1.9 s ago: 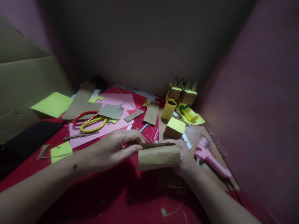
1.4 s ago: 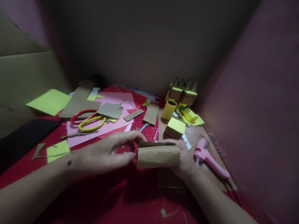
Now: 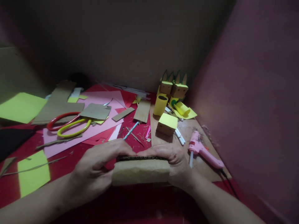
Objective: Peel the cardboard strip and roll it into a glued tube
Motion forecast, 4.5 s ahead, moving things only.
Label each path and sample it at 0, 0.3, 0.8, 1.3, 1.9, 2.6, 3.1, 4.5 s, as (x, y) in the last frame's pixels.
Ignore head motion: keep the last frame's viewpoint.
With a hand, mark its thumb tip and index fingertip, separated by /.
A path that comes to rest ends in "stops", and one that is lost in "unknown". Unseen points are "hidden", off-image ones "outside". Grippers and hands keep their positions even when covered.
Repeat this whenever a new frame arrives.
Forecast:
rolled brown cardboard tube: (141, 171) (140, 173) (133, 156) (130, 153) (135, 158) (136, 162) (139, 165) (133, 165)
left hand: (126, 164)/(134, 163) (130, 163)/(133, 168) (129, 155)/(128, 160) (123, 148)/(128, 157) (127, 161)/(124, 160) (124, 159)/(125, 167) (127, 160)/(124, 167) unknown
right hand: (143, 174)/(136, 159) (144, 174)/(135, 161) (144, 157)/(134, 151) (150, 148)/(138, 154) (143, 158)/(134, 153) (142, 158)/(136, 157) (143, 162)/(137, 159) (150, 162)/(138, 153)

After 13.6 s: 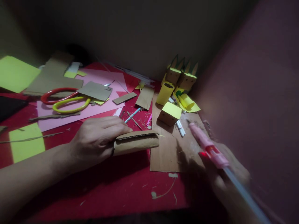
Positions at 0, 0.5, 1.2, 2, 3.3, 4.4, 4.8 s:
rolled brown cardboard tube: (136, 142) (137, 144) (140, 152) (142, 155) (142, 163) (145, 170) (145, 170)
pink hot glue gun: (210, 148) (202, 137) (207, 144) stops
left hand: (128, 138)/(132, 137) (128, 138)/(133, 140) (133, 148)/(132, 153) (135, 152)/(131, 156) (132, 149)/(135, 159) (134, 158)/(140, 165) (135, 157)/(137, 166)
right hand: (206, 153)/(207, 135) (206, 145)/(204, 129) (163, 146)/(156, 140) (163, 148)/(157, 145) (163, 157)/(154, 154) (148, 174)/(141, 153) (148, 171)/(142, 156)

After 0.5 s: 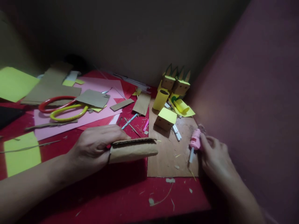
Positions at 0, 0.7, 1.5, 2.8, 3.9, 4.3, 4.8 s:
rolled brown cardboard tube: (134, 150) (137, 158) (139, 161) (139, 168) (141, 175) (141, 176) (147, 174)
pink hot glue gun: (197, 141) (202, 147) stops
left hand: (125, 144)/(130, 146) (130, 154)/(129, 159) (132, 157)/(128, 162) (129, 155)/(132, 165) (131, 164)/(137, 171) (132, 163)/(134, 172) (130, 158)/(140, 164)
right hand: (202, 148)/(199, 133) (159, 151)/(151, 145) (159, 153)/(153, 151) (158, 162)/(150, 159) (144, 179)/(137, 159) (145, 177)/(138, 161) (147, 173)/(143, 159)

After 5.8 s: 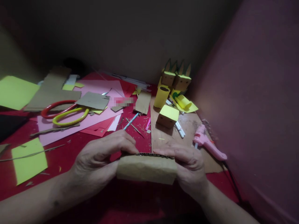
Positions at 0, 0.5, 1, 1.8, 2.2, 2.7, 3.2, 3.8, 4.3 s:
rolled brown cardboard tube: (147, 169) (141, 152) (138, 149) (134, 128) (131, 128) (131, 128) (134, 128) (138, 130) (143, 127)
left hand: (130, 154)/(138, 161) (124, 152)/(136, 153) (123, 158)/(138, 161) (137, 138)/(139, 135) (135, 138)/(138, 130) (134, 139)/(137, 130) (134, 137)/(137, 136) (137, 139)/(140, 137) (132, 133)/(128, 141)
right hand: (161, 160)/(154, 154) (165, 142)/(164, 151) (148, 150)/(150, 147) (140, 138)/(137, 132) (136, 140)/(133, 131) (133, 141)/(132, 133) (136, 140)/(137, 127) (138, 140)/(144, 124) (143, 136)/(150, 122)

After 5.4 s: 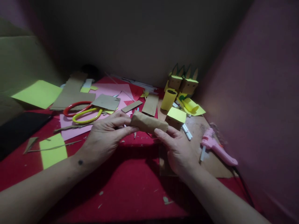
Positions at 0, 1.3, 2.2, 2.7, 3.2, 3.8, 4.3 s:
left hand: (141, 127)/(142, 125) (146, 129)/(149, 129) (146, 125)/(149, 126) (146, 126)/(151, 125) (144, 124)/(149, 127) (149, 132)/(150, 133) (144, 122)/(145, 128)
right hand: (155, 130)/(153, 124) (153, 131)/(156, 125) (153, 130)/(155, 125) (158, 126)/(153, 123) (154, 129)/(150, 125) (158, 125)/(153, 126) (150, 132)/(149, 123)

